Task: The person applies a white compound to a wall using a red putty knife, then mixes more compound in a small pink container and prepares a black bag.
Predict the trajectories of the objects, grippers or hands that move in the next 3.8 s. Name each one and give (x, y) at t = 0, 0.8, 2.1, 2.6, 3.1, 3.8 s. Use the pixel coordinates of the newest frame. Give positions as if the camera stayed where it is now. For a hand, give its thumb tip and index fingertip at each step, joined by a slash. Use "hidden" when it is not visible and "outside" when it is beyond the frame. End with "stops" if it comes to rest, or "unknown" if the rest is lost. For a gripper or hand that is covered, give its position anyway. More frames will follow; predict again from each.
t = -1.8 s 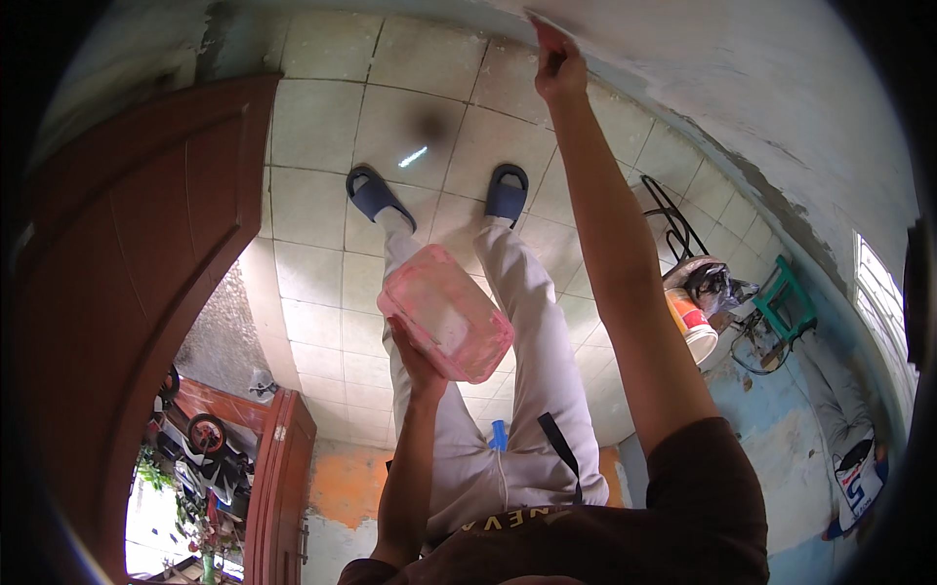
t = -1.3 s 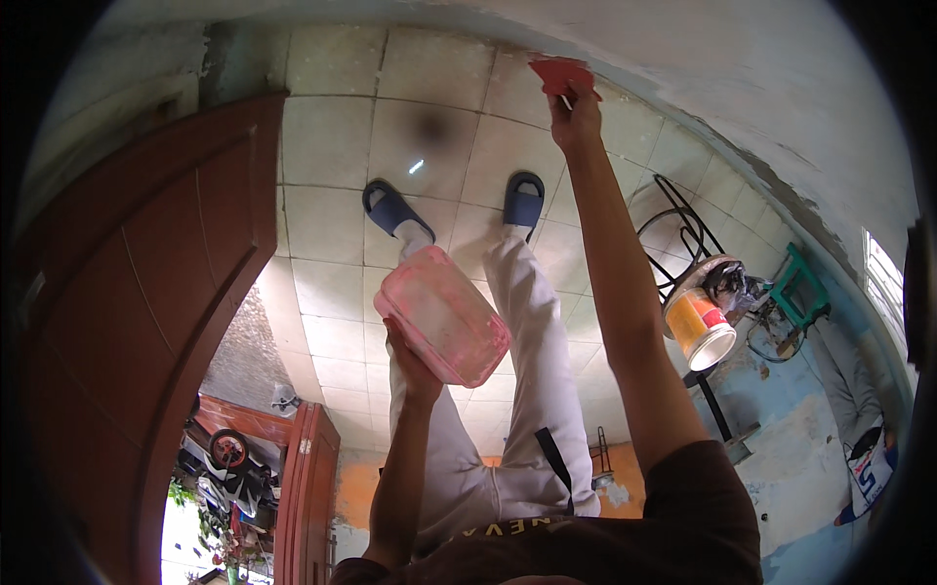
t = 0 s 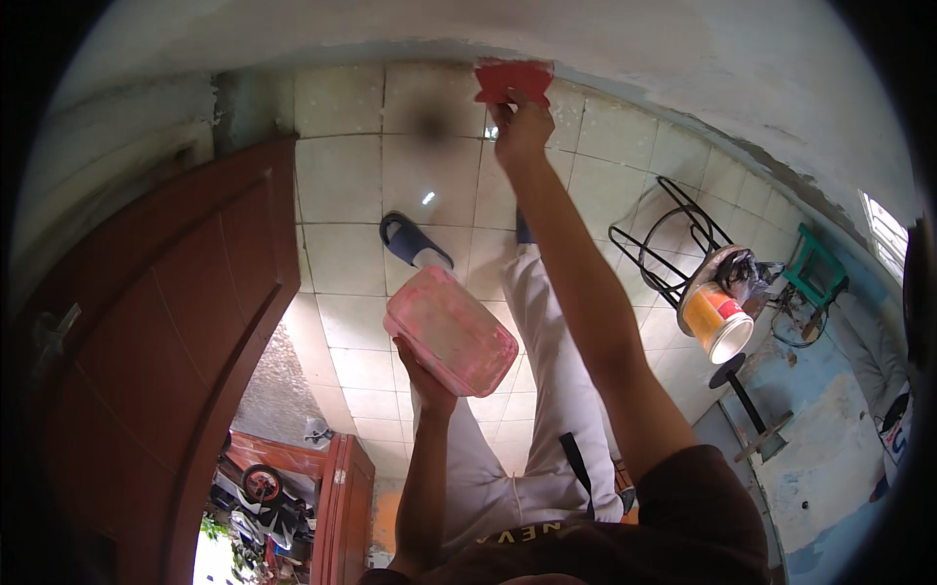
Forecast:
red putty knife: (514, 82) (533, 96) (549, 266) (547, 141) (528, 57) (587, 45)
pink plastic container: (451, 331) (450, 331) (440, 285) (460, 295) (395, 292) (407, 303)
left hand: (394, 342)/(418, 313) (395, 340)/(419, 313) (381, 292)/(409, 257) (403, 301)/(425, 279) (352, 287)/(378, 271) (355, 295)/(387, 273)
right hand: (515, 88)/(518, 83) (556, 94)/(544, 82) (577, 292)/(572, 282) (555, 149)/(552, 141) (526, 59)/(526, 53) (603, 50)/(599, 42)

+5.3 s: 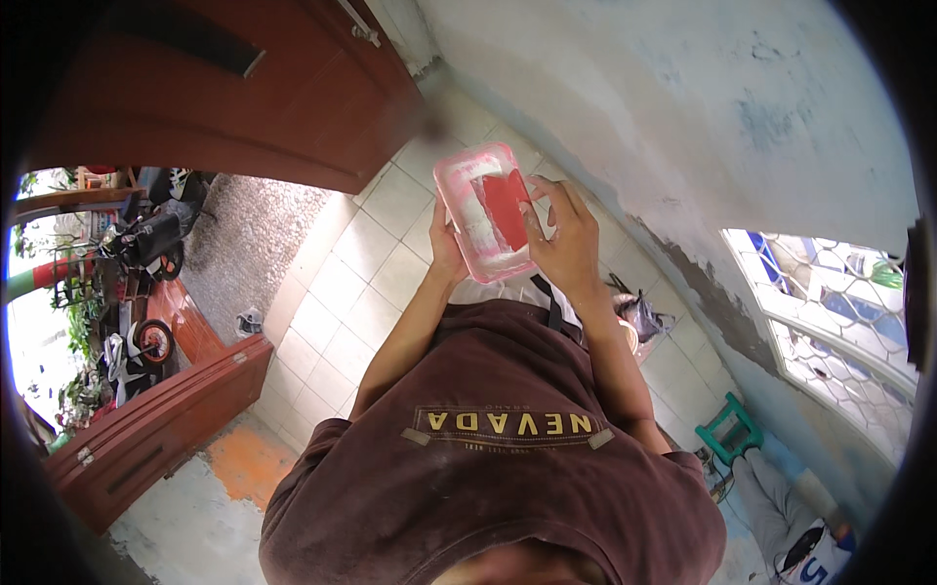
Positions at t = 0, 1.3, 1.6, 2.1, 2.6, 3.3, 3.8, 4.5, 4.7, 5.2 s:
red putty knife: (507, 206) (684, 377) (703, 383) (657, 376) (636, 364) (638, 361) (640, 362) stops
pink plastic container: (489, 212) (670, 360) (692, 372) (645, 372) (624, 364) stops
left hand: (437, 193)/(479, 182) (637, 332)/(643, 331) (596, 351)/(578, 345) (588, 347)/(580, 331) (588, 350)/(584, 337) (580, 353)/(569, 352) (629, 379)/(620, 373) (630, 372)/(626, 367) (630, 374)/(628, 369) (639, 380)/(629, 368)
right hand: (529, 212)/(534, 183) (684, 381)/(686, 375) (700, 387)/(701, 383) (656, 384)/(658, 383) (635, 373)/(638, 370) (635, 365)/(638, 360) (659, 317)/(660, 318) stops

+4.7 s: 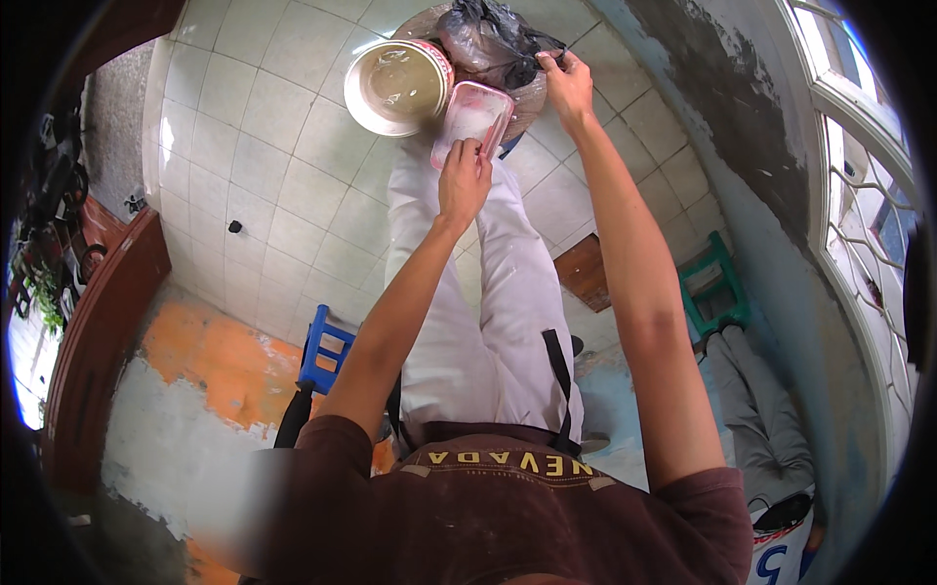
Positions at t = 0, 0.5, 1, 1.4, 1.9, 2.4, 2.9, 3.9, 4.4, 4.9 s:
black plastic bag: (490, 41) (490, 41) (476, 37) (503, 53) (670, 198) (595, 438) (481, 369) (462, 207) stops
left hand: (485, 158)/(480, 148) (509, 172)/(484, 145) (457, 127)/(448, 112) (481, 31)/(435, 2) (552, 223)/(567, 112) outside/(587, 472) (492, 246)/(537, 240) (447, 194)/(466, 215) (447, 186)/(471, 212) (453, 187)/(469, 210)
right hand: (542, 55)/(543, 57) (542, 46)/(544, 50) (519, 48)/(513, 59) (576, 74)/(554, 66) (740, 298)/(759, 240) (589, 508)/(650, 473) (477, 541)/(518, 528) (464, 129)/(476, 114) (464, 111)/(475, 100) (467, 123)/(472, 109)

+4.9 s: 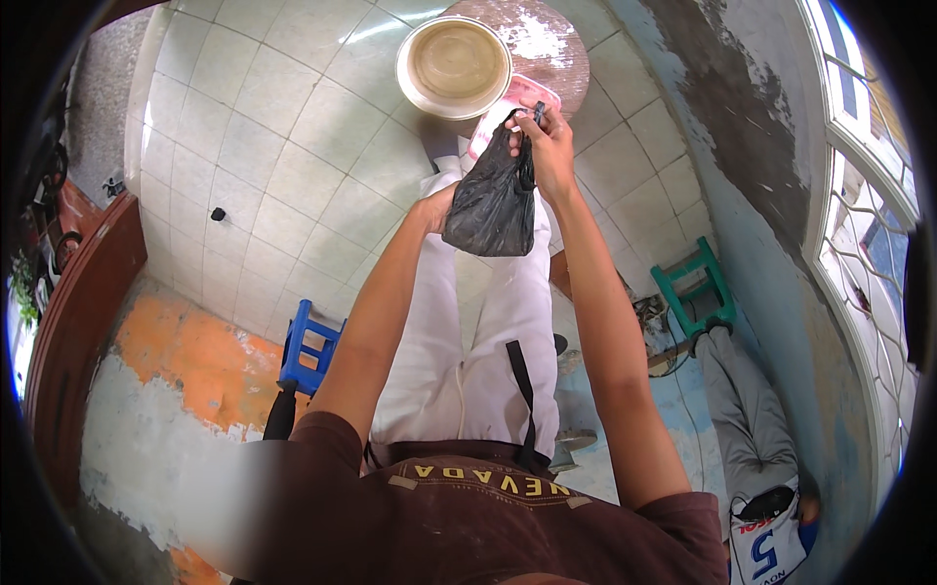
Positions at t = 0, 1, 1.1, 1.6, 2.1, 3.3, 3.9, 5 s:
black plastic bag: (492, 197) (492, 198) (492, 197) (501, 178) (492, 200) (481, 204) (473, 208) (483, 245)
left hand: (480, 180)/(493, 204) (483, 174)/(498, 196) (484, 172)/(499, 195) (491, 152)/(508, 175) (482, 175)/(499, 199) (473, 184)/(487, 203) (468, 172)/(484, 195) (496, 159)/(504, 189)
right hand: (519, 114)/(521, 101) (516, 118)/(517, 105) (517, 116)/(517, 105) (533, 93)/(532, 84) (518, 117)/(516, 108) (512, 127)/(511, 119) (514, 167)/(509, 158) (544, 318)/(529, 307)

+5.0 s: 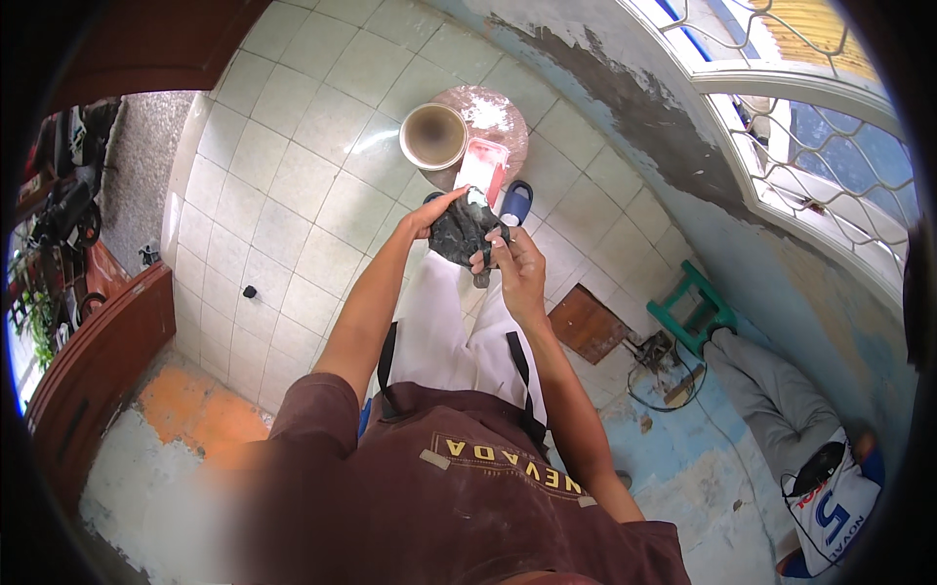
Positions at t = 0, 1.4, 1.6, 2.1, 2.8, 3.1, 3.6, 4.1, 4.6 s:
black plastic bag: (464, 231) (491, 226) (492, 227) (506, 193) (546, 143) (537, 109) (487, 107) (479, 118) (492, 114)
left hand: (469, 188)/(480, 212) (478, 207)/(479, 191) (485, 206)/(482, 188) (492, 177)/(485, 164) (508, 133)/(505, 126) (463, 118)/(467, 117) (397, 135)/(404, 138) (394, 148)/(402, 150) (441, 139)/(441, 140)
right hand: (498, 240)/(491, 241) (511, 243)/(509, 250) (513, 240)/(509, 246) (530, 202)/(526, 205) (569, 146)/(564, 155) (561, 114)/(555, 126) (511, 116)/(507, 125) (502, 128)/(508, 129) (527, 145)/(534, 136)

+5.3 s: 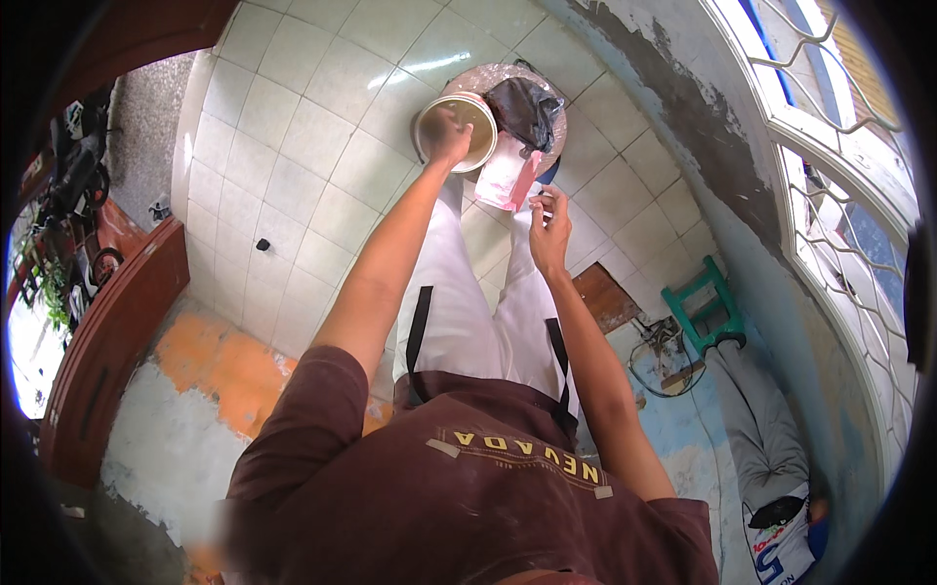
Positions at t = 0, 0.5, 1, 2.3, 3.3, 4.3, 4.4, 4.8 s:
clear plastic cup: hidden (462, 130) (450, 136) (486, 191) (491, 207) (494, 201) (494, 199) (496, 193)
left hand: (467, 124)/(451, 114) (453, 127)/(448, 110) (447, 135)/(436, 131) (472, 193)/(482, 172) (479, 202)/(478, 199) (480, 195)/(483, 195) (481, 193)/(485, 193) (483, 186)/(485, 189)
right hand: (539, 204)/(545, 188) (539, 204)/(544, 187) (526, 202)/(532, 183) (478, 210)/(503, 177) (484, 221)/(505, 205) (487, 214)/(508, 199) (489, 212)/(510, 197) (490, 207)/(512, 194)

